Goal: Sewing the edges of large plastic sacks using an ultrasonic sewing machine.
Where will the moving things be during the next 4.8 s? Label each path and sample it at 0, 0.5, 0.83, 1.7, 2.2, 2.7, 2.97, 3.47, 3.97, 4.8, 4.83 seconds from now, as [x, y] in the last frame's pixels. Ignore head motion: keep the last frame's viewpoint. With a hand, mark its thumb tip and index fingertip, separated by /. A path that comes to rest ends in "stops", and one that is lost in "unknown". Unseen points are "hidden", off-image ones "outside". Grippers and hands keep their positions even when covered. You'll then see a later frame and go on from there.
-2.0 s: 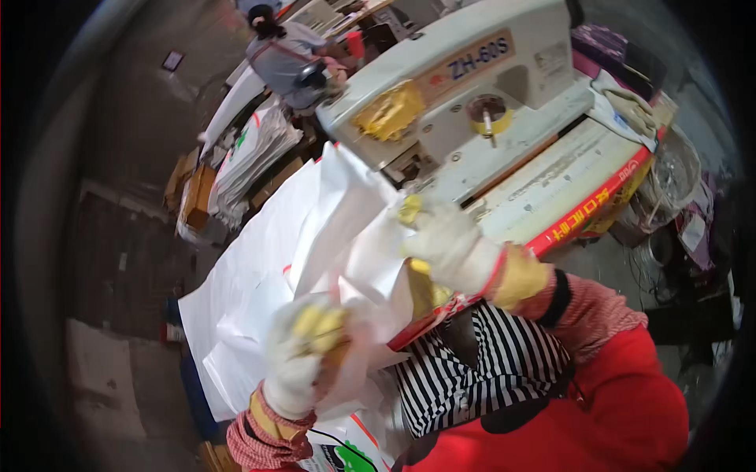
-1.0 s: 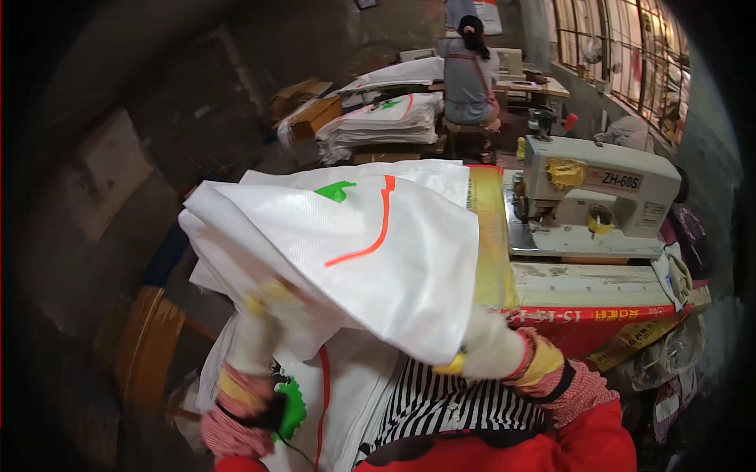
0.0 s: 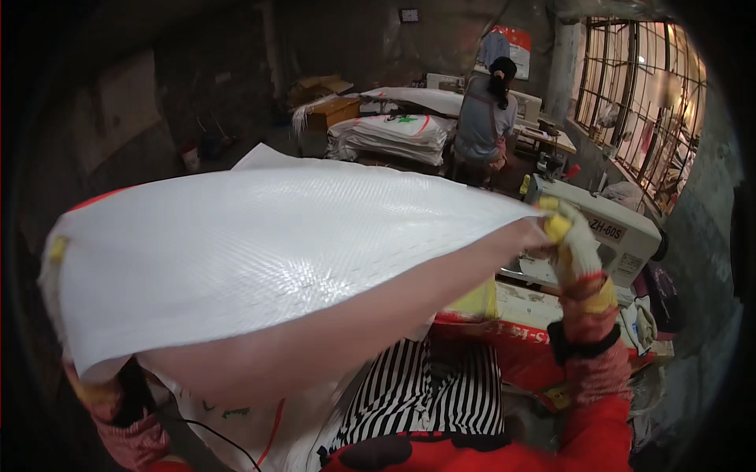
white printed woven plastic sack: [295, 271] [126, 241] [208, 350] [272, 377] [254, 387] [306, 377] stops
white printed woven plastic sack: [269, 158] [269, 158] [269, 158] [269, 158] [269, 158] [269, 158] [269, 158] [374, 194] [349, 182] [371, 196] [368, 199]
left hand: [118, 247]/[140, 236] [80, 221]/[96, 215] [211, 463]/[217, 463] outside outside [273, 398]/[268, 395] [400, 269]/[401, 263] [444, 218]/[443, 219] [427, 204]/[427, 204] [379, 97]/[375, 102] [375, 86]/[371, 91]
right hand: [523, 229]/[513, 224] [364, 121]/[354, 94] [318, 307]/[314, 299] [372, 325]/[374, 324] [350, 346]/[347, 342] [406, 320]/[393, 314] [457, 273]/[454, 265] [453, 278]/[447, 272] [428, 218]/[435, 210] [430, 221]/[435, 221] [423, 221]/[427, 220]

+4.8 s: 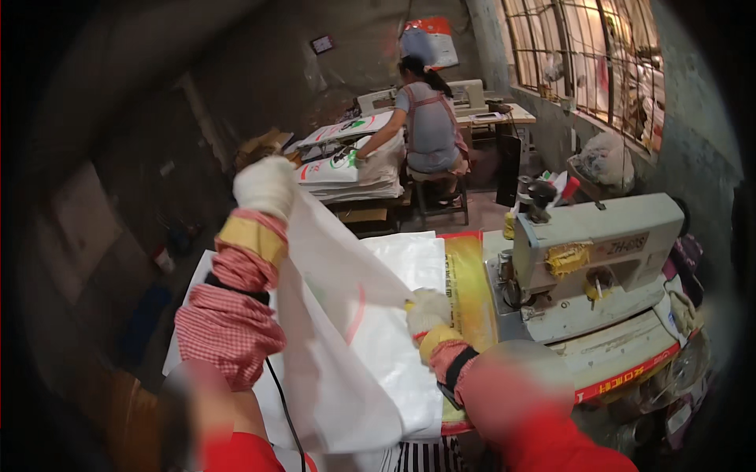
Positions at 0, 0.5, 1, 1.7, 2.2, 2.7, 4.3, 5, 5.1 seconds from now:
white printed woven plastic sack: [325, 330] [387, 381] [377, 386] [391, 370] [376, 348] [379, 312] [389, 355] [383, 317] [397, 329]
left hand: [284, 171]/[284, 177] [474, 282]/[475, 276] [488, 308]/[487, 306] [510, 348]/[509, 340] outside outside [483, 470]/[499, 457] [482, 351]/[474, 347] [450, 388]/[453, 369]
right hand: [409, 300]/[414, 296] [545, 434]/[540, 430] [524, 461]/[523, 445] [512, 349]/[518, 339] [510, 347]/[506, 340] [493, 336]/[496, 329] [485, 425]/[477, 415] [497, 354]/[496, 332] [521, 352]/[516, 347]

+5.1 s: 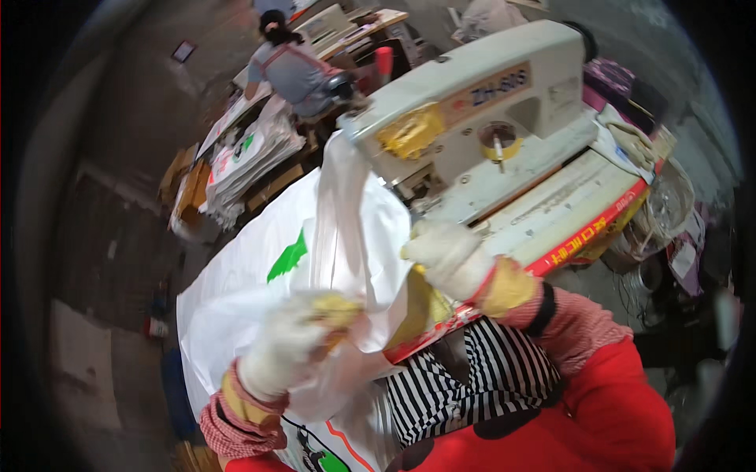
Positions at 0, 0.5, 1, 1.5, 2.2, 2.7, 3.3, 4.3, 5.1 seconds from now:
white printed woven plastic sack: [325, 277] [275, 330] [224, 452] hidden hidden outside [342, 471] [356, 462] [356, 462]
white printed woven plastic sack: [242, 260] [242, 260] [242, 260] [242, 260] [242, 260] [242, 260] [242, 260] [242, 260] [250, 302]
left hand: [347, 327]/[342, 307] [211, 348]/[204, 337] [271, 447]/[271, 435] unknown
right hand: [423, 255]/[417, 252] [543, 216]/[530, 197] [372, 469]/[345, 464] [361, 351]/[343, 324] [69, 313]/[48, 298] [351, 387]/[352, 378] [369, 367]/[369, 364] [370, 378]/[351, 369] [348, 238]/[346, 230]

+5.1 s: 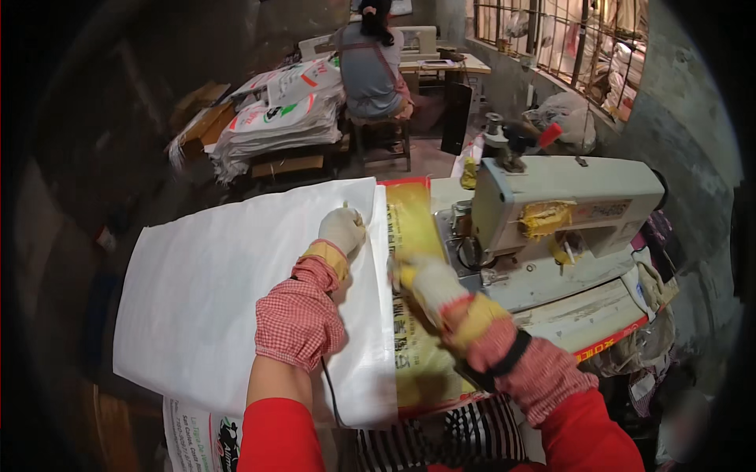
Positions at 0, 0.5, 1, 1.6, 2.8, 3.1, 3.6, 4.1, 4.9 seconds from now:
white printed woven plastic sack: [254, 295] [209, 311] [305, 356] [553, 345] [537, 396] [553, 449] [601, 408] [567, 364] [515, 395]
left hand: [360, 226]/[357, 227] [292, 198]/[293, 203] [237, 57]/[233, 63] [429, 238]/[437, 234] [404, 413]/[389, 393] outside outside [475, 430]/[467, 425] [447, 302]/[444, 298]
right hand: [399, 273]/[395, 261] [357, 246]/[374, 232] [345, 372]/[345, 363] [517, 431]/[513, 413] [467, 320]/[463, 308] [460, 316]/[458, 305] [451, 333]/[459, 311] [421, 317]/[423, 310] [466, 321]/[449, 329]

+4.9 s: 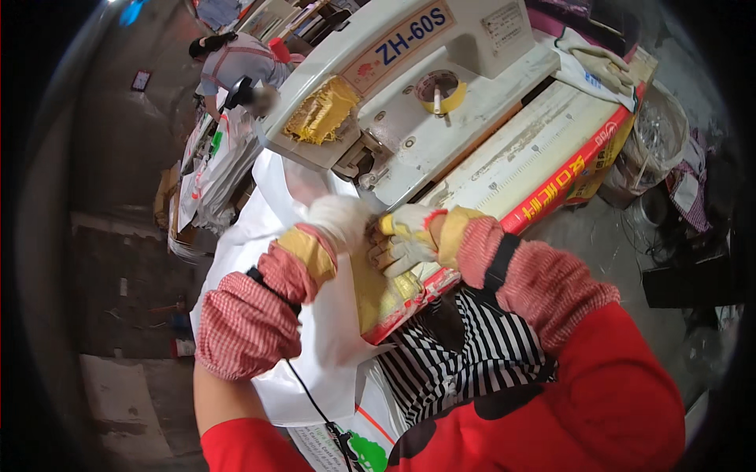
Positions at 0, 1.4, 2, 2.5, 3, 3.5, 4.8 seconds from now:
white printed woven plastic sack: [301, 313] [241, 408] outside [259, 430] outside [359, 460] [357, 434]
left hand: [356, 224]/[355, 221] [268, 443]/[260, 425] outside outside outside outside [358, 465]/[358, 466]
right hand: [379, 231]/[373, 245] [346, 433]/[325, 438] [315, 326]/[291, 301] [189, 324]/[187, 318] [317, 396]/[315, 390] [376, 371]/[377, 362] [390, 392]/[389, 394]

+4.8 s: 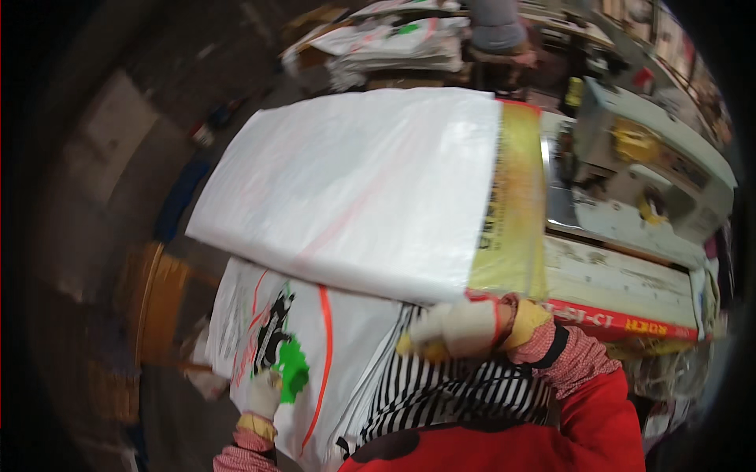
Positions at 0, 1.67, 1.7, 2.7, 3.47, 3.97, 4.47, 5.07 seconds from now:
white printed woven plastic sack: [354, 189] [347, 197] [350, 187] [385, 263] [409, 217] [389, 190] [410, 157] [410, 151]
left hand: [280, 379]/[278, 378] outside outside [541, 187]/[542, 184] [486, 254]/[483, 244] outside/[438, 456] [475, 415]/[479, 402] [537, 302]/[533, 300]
right hand: [437, 359]/[423, 358] [445, 165]/[446, 158] [444, 168]/[444, 160] [541, 370]/[540, 355] [559, 232]/[556, 224] [542, 224]/[545, 218] [526, 207]/[531, 205] [537, 226]/[537, 218]

